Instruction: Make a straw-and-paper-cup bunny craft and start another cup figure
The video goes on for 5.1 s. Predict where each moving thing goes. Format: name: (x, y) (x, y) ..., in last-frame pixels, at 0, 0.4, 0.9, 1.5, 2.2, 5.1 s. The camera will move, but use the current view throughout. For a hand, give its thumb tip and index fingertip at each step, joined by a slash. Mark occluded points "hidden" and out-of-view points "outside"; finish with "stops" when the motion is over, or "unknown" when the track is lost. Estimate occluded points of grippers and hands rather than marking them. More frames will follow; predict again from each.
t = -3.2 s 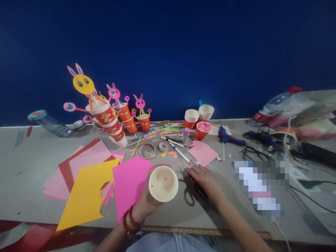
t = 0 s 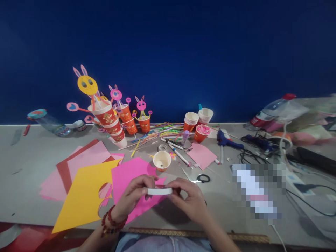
large white tape roll: (160, 190) (160, 188) (165, 182) (164, 178) (141, 155) (145, 154)
left hand: (149, 187)/(149, 194) (158, 188)/(162, 186) (164, 192)/(167, 193) (166, 192)/(171, 192) (142, 163)/(144, 164) (146, 160)/(148, 161)
right hand: (168, 191)/(165, 192) (167, 190)/(167, 193) (174, 188)/(172, 176) (173, 189)/(172, 184) (175, 187)/(172, 182) (155, 131)/(153, 128)

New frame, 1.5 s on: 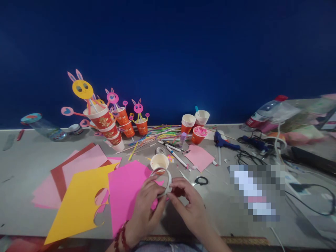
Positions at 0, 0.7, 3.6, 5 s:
large white tape roll: (161, 183) (138, 159) (142, 158) (142, 158)
left hand: (164, 197)/(168, 196) (139, 167)/(141, 168) (144, 164)/(146, 164) (144, 162)/(145, 164)
right hand: (170, 194)/(169, 188) (173, 191)/(170, 186) (152, 134)/(150, 131) (143, 145)/(142, 141)

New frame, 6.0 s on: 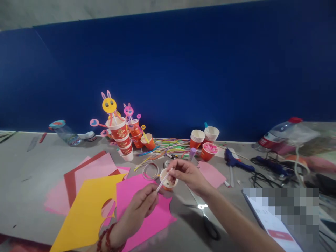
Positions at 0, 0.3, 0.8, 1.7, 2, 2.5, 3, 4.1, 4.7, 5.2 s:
pale pink straw: (163, 181) (161, 186) (149, 179) (148, 177) (149, 177) (149, 177) hidden (141, 189) (139, 192) (140, 192)
left hand: (158, 190)/(162, 197) (156, 192)/(159, 199) (148, 183)/(150, 188) (148, 179)/(149, 184) stops
right hand: (169, 170)/(168, 171) (168, 169)/(166, 171) (145, 149)/(145, 145) (148, 139)/(152, 137) (149, 138)/(155, 136) (151, 137)/(153, 131) (155, 136)/(156, 129) (162, 148)/(160, 145) (175, 143)/(174, 140) (174, 148)/(174, 145)

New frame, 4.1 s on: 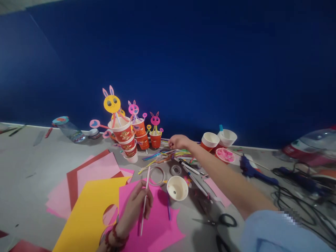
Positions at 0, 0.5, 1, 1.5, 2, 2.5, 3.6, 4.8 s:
pale pink straw: (145, 198) (143, 203) (144, 201) (144, 202) (144, 202) hidden (140, 205) (149, 167)
single red cup with pink bunny and yellow straws: (155, 139) (155, 139) (155, 139) (155, 139) (155, 139) (155, 139) (157, 164) (159, 151)
green bendy straws: hidden hidden hidden hidden hidden (195, 131) (154, 223) (158, 174)
left hand: (149, 187)/(149, 191) (150, 186)/(149, 199) (151, 186)/(148, 197) stops
right hand: (169, 150)/(167, 147) (184, 146)/(183, 142) (182, 151)/(181, 147) (180, 149)/(179, 145) (172, 148)/(171, 144) (196, 129)/(192, 130) (170, 177)/(169, 175) (162, 145)/(162, 148)

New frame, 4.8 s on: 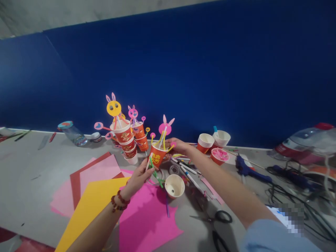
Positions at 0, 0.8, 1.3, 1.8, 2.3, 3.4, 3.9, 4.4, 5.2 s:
pale pink straw: (148, 165) (138, 178) (140, 178) (141, 178) (141, 178) (139, 177) (155, 205) (163, 210) (162, 211)
single red cup with pink bunny and yellow straws: (158, 153) (164, 139) (155, 140) stops
green bendy straws: (155, 172) (141, 174) (146, 180) (147, 180) (147, 178) (148, 178) (169, 211) (181, 227) (177, 222)
left hand: (154, 167)/(154, 167) (143, 165)/(145, 172) (147, 172)/(151, 176) (147, 172)/(151, 177) (147, 172)/(150, 177) (148, 174)/(150, 178) (171, 205)/(171, 208) (178, 206)/(180, 203) (177, 202)/(175, 208)
right hand: (160, 146)/(160, 149) (170, 136)/(169, 138) (155, 142)/(155, 138) (156, 142)/(155, 137) (158, 139)/(154, 138) (165, 158)/(165, 157) (173, 223)/(177, 234) (189, 242)/(195, 251) (184, 242)/outside

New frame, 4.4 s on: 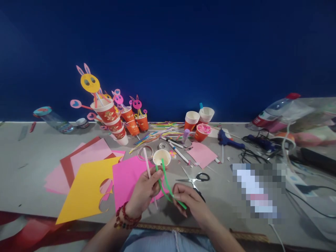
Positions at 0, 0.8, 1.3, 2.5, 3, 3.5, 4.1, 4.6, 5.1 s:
pale pink straw: (150, 175) (149, 176) (141, 174) (134, 162) (143, 165) (144, 165) (165, 122) (167, 122) (163, 202)
green bendy straws: (166, 185) (162, 183) (157, 180) (146, 167) (160, 173) (158, 170) hidden hidden (177, 167)
green bendy straw: hidden hidden hidden (166, 111) (167, 178) (160, 172) (190, 144) (192, 149) (175, 176)
left hand: (162, 170)/(166, 170) (161, 167)/(161, 173) (152, 166)/(156, 168) (143, 153)/(149, 158) (154, 157)/(158, 162) (155, 159)/(159, 163) (170, 125)/(168, 121) (176, 120)/(174, 115) (170, 185)/(173, 182)
right hand: (172, 194)/(177, 201) (168, 195)/(169, 206) (164, 193)/(169, 209) (163, 111)/(164, 109) (172, 185)/(169, 179) (165, 179)/(162, 177) (195, 154)/(191, 156) (196, 157)/(192, 161) (179, 169)/(182, 172)

